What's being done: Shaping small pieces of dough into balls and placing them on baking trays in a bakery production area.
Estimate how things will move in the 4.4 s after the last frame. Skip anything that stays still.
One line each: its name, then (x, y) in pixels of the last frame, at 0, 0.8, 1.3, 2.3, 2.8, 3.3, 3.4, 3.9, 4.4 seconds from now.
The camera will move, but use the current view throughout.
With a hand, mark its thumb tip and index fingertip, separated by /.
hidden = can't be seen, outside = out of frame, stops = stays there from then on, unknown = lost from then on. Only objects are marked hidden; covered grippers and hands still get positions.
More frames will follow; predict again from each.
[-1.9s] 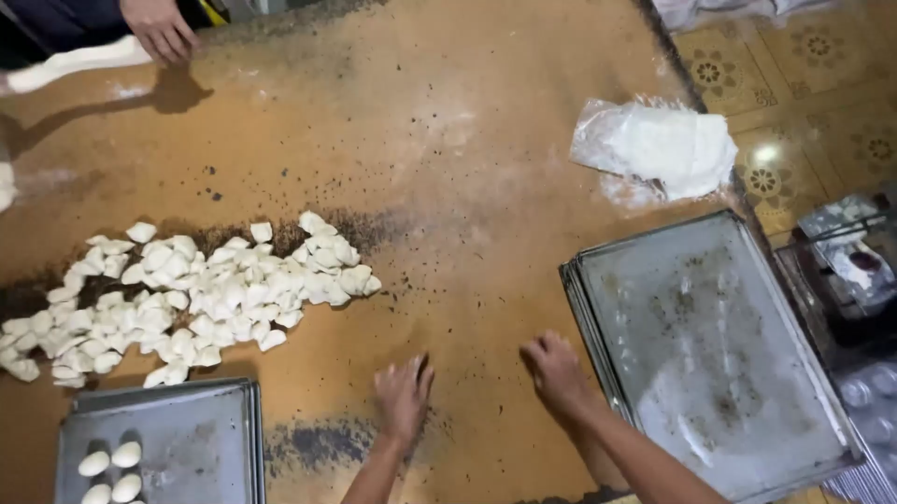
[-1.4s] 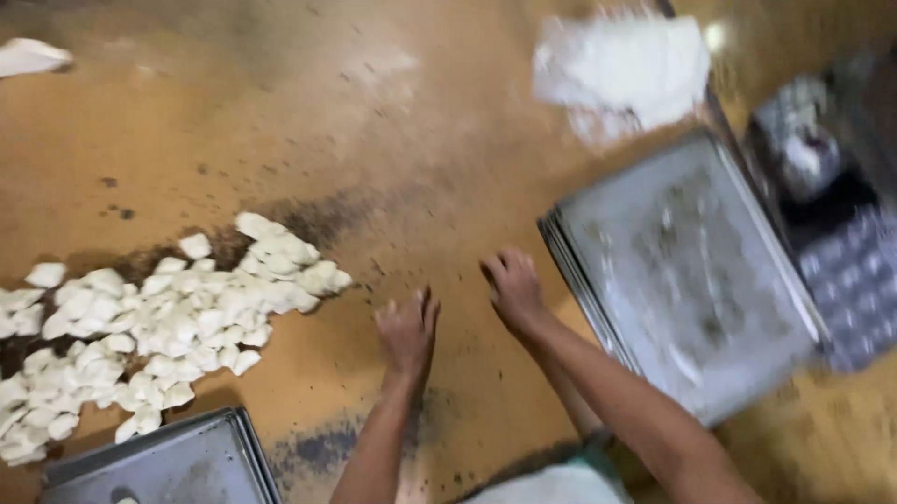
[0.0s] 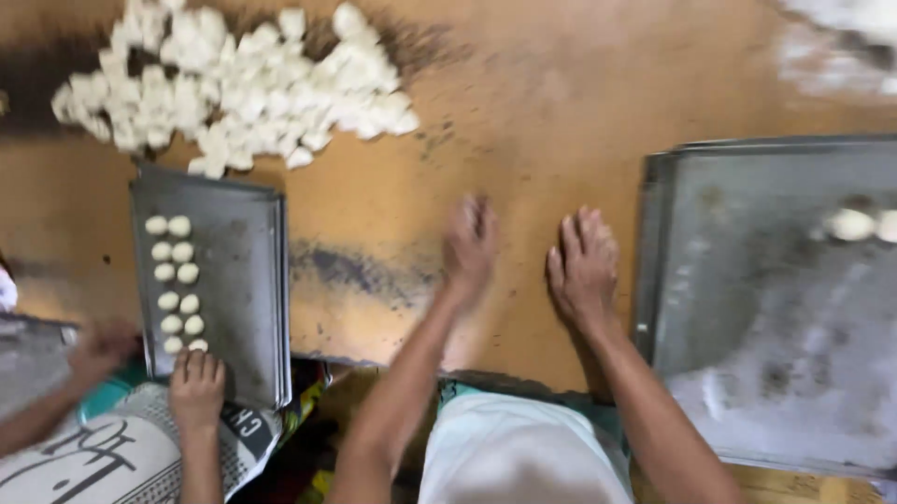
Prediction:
small dough ball: hidden (461, 242) hidden hidden hidden hidden (489, 163) (583, 235) (843, 275)
small dough ball: hidden hidden hidden hidden hidden hidden hidden (693, 271) outside
left hand: (487, 213)/(484, 213) (445, 262)/(443, 249) (396, 356)/(391, 327) (443, 280)/(424, 255) (456, 223)/(452, 208) (499, 174)/(489, 159) (515, 168)/(503, 153) (634, 255)/(623, 239) (847, 321)/(852, 275)
right hand: (553, 249)/(566, 220) (450, 289)/(450, 261) (561, 396)/(569, 391) (533, 279)/(537, 279) (563, 224)/(566, 227) (576, 181)/(571, 172) (579, 172)/(570, 161) (742, 299)/(749, 279) outside

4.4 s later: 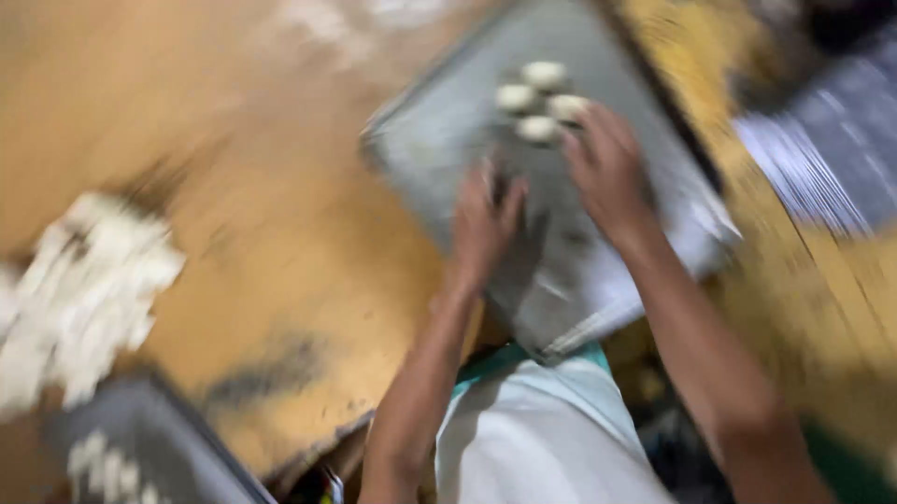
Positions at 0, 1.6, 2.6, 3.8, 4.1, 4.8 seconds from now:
small dough ball: hidden hidden hidden hidden (333, 273) (579, 167)
small dough ball: hidden hidden hidden hidden (444, 239) (611, 149)
left hand: (521, 185)/(498, 151) (311, 434)/(297, 413) (267, 348)/(255, 331) (295, 273)/(277, 267) (349, 279)/(335, 270) (422, 303)/(415, 289)
right hand: (565, 138)/(571, 114) (438, 373)/(431, 366) (358, 309)/(352, 307) (346, 247)/(328, 237) (447, 244)/(440, 230) (444, 291)/(436, 285)

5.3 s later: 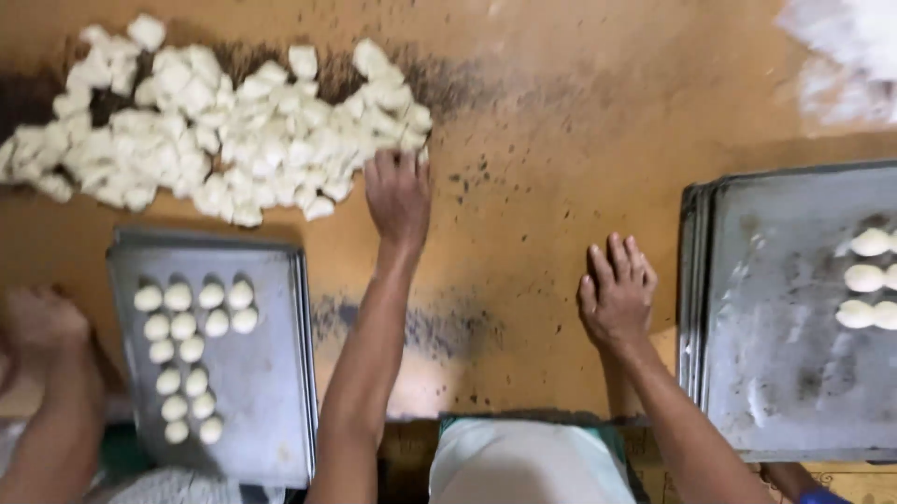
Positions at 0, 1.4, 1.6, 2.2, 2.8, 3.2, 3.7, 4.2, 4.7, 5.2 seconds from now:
small dough ball: (409, 151) hidden hidden hidden hidden (495, 305) (823, 249) (783, 247) stops
small dough ball: hidden hidden hidden hidden hidden (627, 295) (857, 251) (823, 244) stops
small dough ball: hidden hidden hidden hidden hidden hidden hidden hidden (350, 209) (537, 363)
left hand: (427, 162)/(416, 154) (494, 390)/(480, 363) (475, 373)/(472, 348) (514, 332)/(498, 307) (525, 245)/(510, 231) (537, 311)/(540, 301) (833, 291)/(823, 271) (447, 284)/(430, 273) (372, 200)/(349, 183) (521, 362)/(524, 342)
right hand: (586, 275)/(592, 245) (604, 395)/(608, 382) (625, 392)/(620, 385) (592, 338)/(597, 340) (597, 236)/(594, 237) (657, 309)/(657, 299) (879, 283)/outside (579, 290)/(585, 262) (561, 281)/(566, 252) (552, 350)/(545, 333)

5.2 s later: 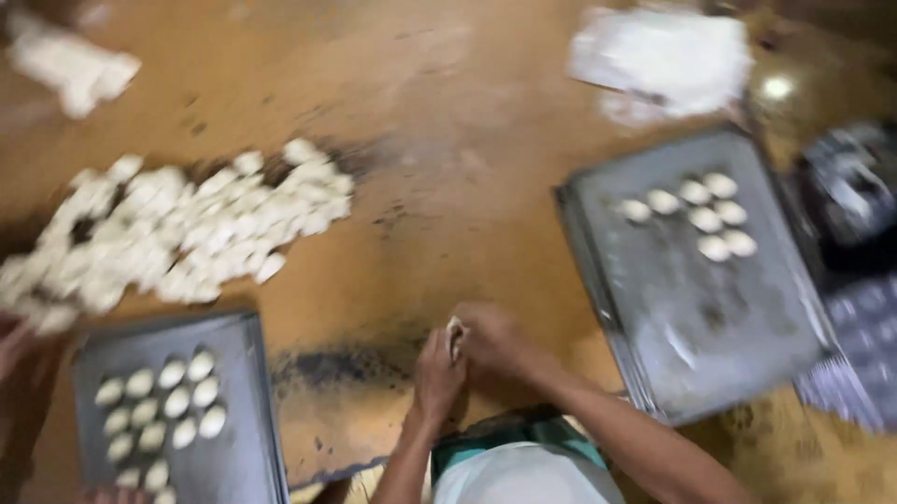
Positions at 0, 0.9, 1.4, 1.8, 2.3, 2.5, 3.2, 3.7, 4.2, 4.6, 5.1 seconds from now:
small dough ball: (454, 336) hidden hidden hidden hidden hidden (647, 237) (648, 244) stops
small dough ball: hidden hidden hidden hidden hidden hidden hidden hidden (317, 289) (450, 412) hidden
left hand: (452, 352)/(449, 332) (427, 346)/(408, 330) (440, 312)/(417, 298) (431, 285)/(413, 267) (428, 243)/(420, 234) (447, 234)/(438, 226) (676, 235)/(668, 221) (435, 305)/(417, 305) (325, 294)/(312, 295) (459, 413)/(439, 391) (451, 382)/(431, 361)
right hand: (469, 327)/(459, 313) (547, 325)/(539, 313) (516, 295)/(519, 297) (492, 265)/(494, 266) (482, 231)/(482, 232) (481, 234)/(477, 226) (692, 227)/(698, 210) (510, 296)/(505, 272) (481, 284)/(475, 257) (505, 370)/(502, 362) (547, 360)/(542, 351)

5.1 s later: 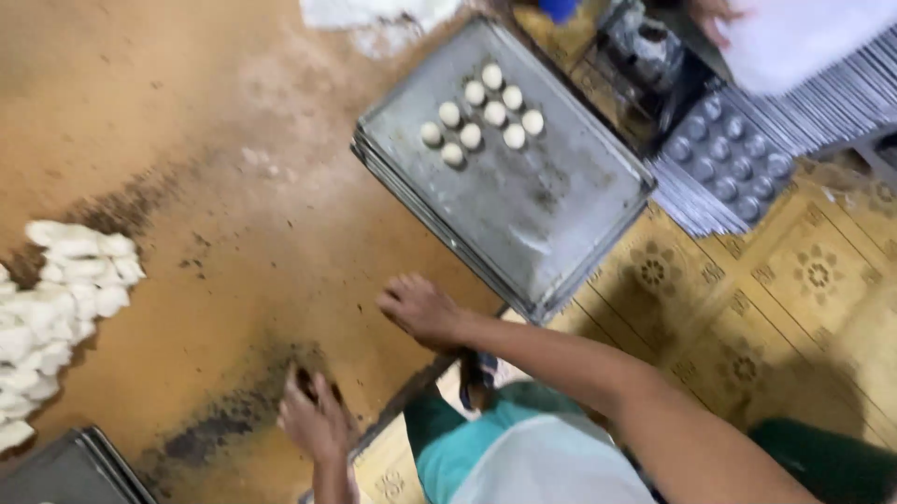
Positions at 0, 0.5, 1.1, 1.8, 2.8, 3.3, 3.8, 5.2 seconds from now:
small dough ball: hidden hidden hidden (275, 293) (477, 170) stops
small dough ball: hidden hidden hidden (401, 223) (494, 152) stops
left hand: (308, 374)/(285, 365) (274, 332)/(252, 323) (249, 265)/(234, 266) (288, 269)/(277, 263) (113, 260)/(77, 278) (205, 348)/(189, 339) (310, 422)/(285, 410) (263, 269)/(239, 266)
right hand: (392, 304)/(386, 298) (380, 256)/(380, 260) (302, 213)/(300, 214) (397, 203)/(388, 194) (314, 249)/(301, 224) (305, 261)/(286, 235) (432, 317)/(428, 315) (306, 214)/(305, 215)

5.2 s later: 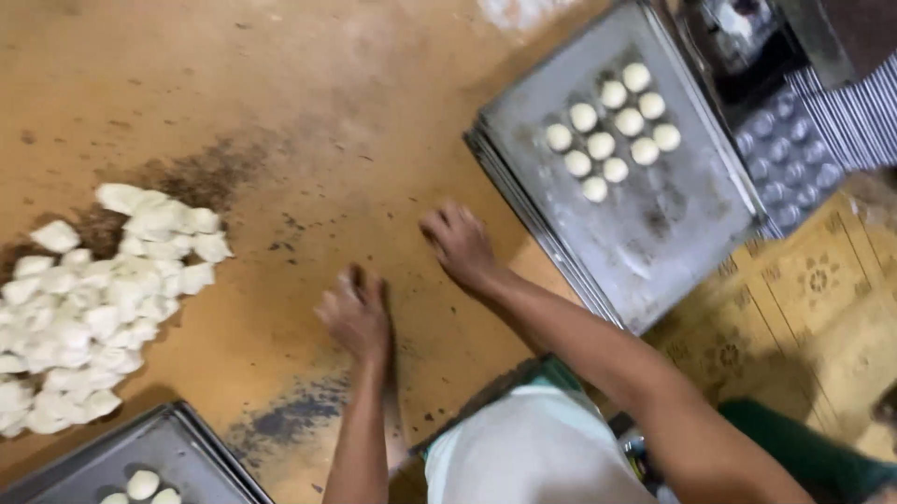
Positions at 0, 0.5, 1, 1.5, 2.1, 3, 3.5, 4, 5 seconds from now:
small dough ball: hidden hidden (362, 320) (672, 178) (670, 200) stops
small dough ball: hidden hidden (467, 241) (693, 168) (693, 186) stops
small dough piece: hidden hidden hidden hidden hidden (428, 413) hidden hidden (362, 254)
left hand: (378, 280)/(350, 273) (374, 277)/(354, 265) (396, 302)/(395, 286) (735, 182)/(724, 171) (350, 278)/(328, 276) (421, 423)/(408, 400) (430, 406)/(401, 389) (403, 374)/(372, 369) (384, 253)/(364, 249)
right hand: (432, 231)/(431, 232) (432, 235)/(429, 227) (487, 241)/(479, 234) (736, 174)/(737, 158) (442, 261)/(434, 233) (467, 383)/(457, 371) (522, 350)/(517, 348) (525, 311)/(527, 311) (432, 220)/(423, 213)

